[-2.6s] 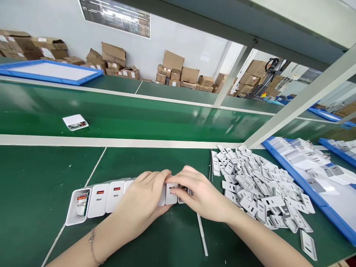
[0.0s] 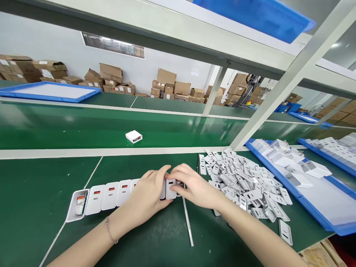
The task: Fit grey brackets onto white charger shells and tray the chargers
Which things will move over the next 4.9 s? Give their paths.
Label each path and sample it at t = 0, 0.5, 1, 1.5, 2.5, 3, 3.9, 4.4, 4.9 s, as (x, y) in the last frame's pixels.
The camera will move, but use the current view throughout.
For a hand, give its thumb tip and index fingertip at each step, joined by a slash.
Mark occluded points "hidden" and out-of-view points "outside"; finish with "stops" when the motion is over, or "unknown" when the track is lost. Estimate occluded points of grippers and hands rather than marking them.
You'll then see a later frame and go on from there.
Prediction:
white charger shell: (133, 136) (133, 136) (150, 135) (191, 174) (192, 178) stops
grey slotted bracket: hidden hidden hidden hidden (206, 172) (202, 170) (181, 185) (180, 185) (179, 181)
left hand: (167, 195)/(171, 167) (165, 194)/(171, 167) (161, 193)/(172, 176) (177, 189)/(182, 169) (175, 192)/(179, 175) (175, 192)/(180, 175) (174, 191)/(180, 171) (173, 190)/(179, 171) (177, 209)/(189, 191)
right hand: (172, 186)/(164, 179) (175, 162)/(168, 161) (150, 139)/(151, 133) (193, 183)/(184, 162) (205, 175)/(206, 173) (205, 174)/(201, 172) (186, 184)/(180, 178) (191, 191)/(182, 174) (212, 167)/(208, 163)

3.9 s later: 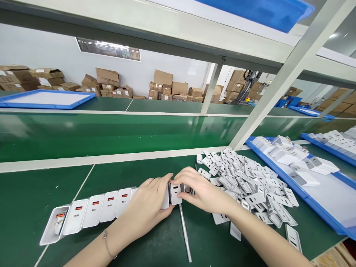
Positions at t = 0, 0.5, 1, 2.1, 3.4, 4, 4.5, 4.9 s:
row of white chargers: (123, 202) (123, 202) (123, 202) (123, 202) (123, 202) (123, 202) (133, 201) (141, 198)
grey slotted bracket: hidden hidden (148, 195) (148, 195) (148, 195) (151, 196) (153, 196) (160, 195)
grey slotted bracket: hidden hidden (210, 161) (196, 183) (189, 185) stops
white charger shell: (55, 225) (55, 225) (55, 225) (55, 225) (55, 225) (55, 225) (58, 226) (68, 224)
left hand: (169, 200)/(174, 177) (168, 199)/(173, 178) (172, 221)/(185, 200) (186, 193)/(189, 169) (185, 192)/(190, 166) (182, 198)/(185, 167) (51, 227)/(73, 199) (76, 227)/(85, 195)
right hand: (180, 193)/(173, 186) (186, 201)/(176, 181) (210, 170)/(207, 166) (199, 180)/(187, 165) (190, 184)/(180, 176) (202, 172)/(191, 169) (205, 162)/(206, 161) (197, 158)/(200, 156)

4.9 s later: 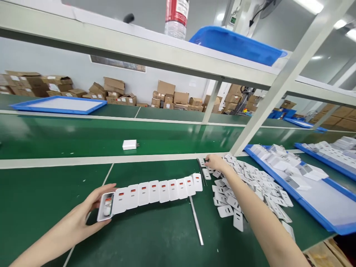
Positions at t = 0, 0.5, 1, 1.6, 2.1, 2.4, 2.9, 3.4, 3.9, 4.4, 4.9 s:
row of white chargers: (159, 191) (159, 193) (147, 200) (154, 192) (154, 192) (154, 192) (154, 192) (154, 192) (151, 194) (157, 190) (159, 189)
grey slotted bracket: (205, 161) (199, 158) (100, 196) (98, 210) (100, 207) (102, 206) (100, 207) (102, 210) (103, 211) (105, 206) (108, 205)
white charger shell: (106, 206) (104, 207) (99, 208) (99, 211) (98, 209) (100, 207) (101, 207) (101, 210) (97, 212) (102, 204) (106, 202)
white charger shell: (130, 145) (130, 145) (130, 145) (130, 145) (130, 145) (130, 145) (130, 145) (130, 145) (130, 145) (130, 145) (191, 138)
left hand: (111, 210)/(113, 187) (108, 218)/(114, 189) (105, 217)/(110, 194) (106, 217)/(110, 193) (106, 216)/(109, 194) (106, 216)/(110, 193) (106, 216)/(112, 193) (105, 214)/(111, 191) (104, 217)/(111, 195) (104, 215)/(112, 194) (108, 189)/(121, 189)
right hand: (202, 161)/(205, 160) (195, 149)/(196, 151) (102, 196)/(95, 205) (102, 206)/(87, 203) (100, 212)/(95, 201) (105, 205)/(100, 201) (103, 198)/(98, 200) (93, 233)/(93, 208) (130, 203)/(121, 197) (200, 141)/(194, 136) (193, 141)/(193, 139)

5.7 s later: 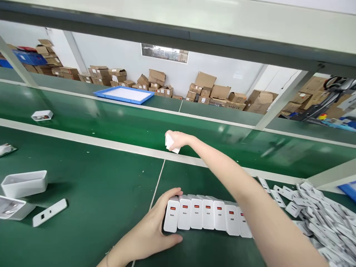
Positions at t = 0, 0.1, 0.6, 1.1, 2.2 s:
row of white chargers: (214, 215) (225, 217) (224, 216) (221, 214) (232, 207)
white charger shell: (277, 221) (277, 221) (277, 221) (276, 223) (297, 218)
grey slotted bracket: (245, 221) (245, 221) (245, 221) (245, 221) (262, 216)
grey slotted bracket: (257, 223) (257, 223) (257, 223) (255, 222) (275, 217)
grey slotted bracket: (268, 224) (268, 224) (268, 224) (266, 220) (287, 216)
grey slotted bracket: (280, 223) (280, 223) (280, 223) (279, 224) (303, 220)
grey slotted bracket: (171, 216) (171, 214) (171, 214) (172, 215) (180, 208)
white charger shell: (171, 214) (171, 213) (171, 214) (172, 215) (180, 208)
white charger shell: (173, 145) (173, 159) (176, 172) stops
white charger shell: (169, 139) (166, 155) (172, 167) stops
left hand: (175, 234)/(179, 189) (175, 227)/(182, 193) (175, 226)/(180, 196) (180, 222)/(179, 195) (199, 217)/(187, 187)
right hand: (170, 151)/(165, 138) (171, 166)/(159, 151) (278, 215)/(251, 188) (270, 235)/(257, 196) (282, 229)/(276, 201)

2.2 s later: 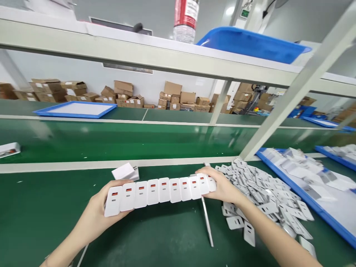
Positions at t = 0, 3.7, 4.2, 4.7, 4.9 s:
row of white chargers: (170, 190) outside outside outside outside
white charger shell: (211, 183) outside outside outside outside
white charger shell: (113, 201) outside outside outside outside
right hand: (199, 194)/(195, 176) outside outside outside outside

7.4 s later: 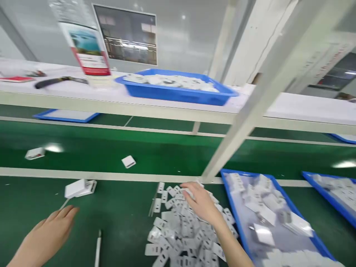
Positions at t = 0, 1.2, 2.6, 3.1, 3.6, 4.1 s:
white charger shell: (87, 188) (76, 233) (85, 222) (85, 220) (88, 219) (90, 219)
white charger shell: (75, 188) (71, 230) (70, 226) (60, 218) (69, 226) (79, 220)
white charger shell: (128, 162) (65, 248) (86, 224) (87, 224) (92, 222) (96, 219)
white charger shell: (35, 154) (35, 154) (35, 154) (35, 154) (35, 154) (96, 158)
left hand: (65, 212)/(76, 206) (75, 240)/(85, 211) (78, 230)/(83, 214) (69, 217)/(67, 208) (71, 233)/(81, 212) (84, 233)/(92, 204)
right hand: (185, 189)/(181, 186) (74, 243)/(75, 220) (85, 234)/(84, 213) (79, 233)/(80, 214) (78, 235)/(81, 214) (81, 167)/(87, 162)

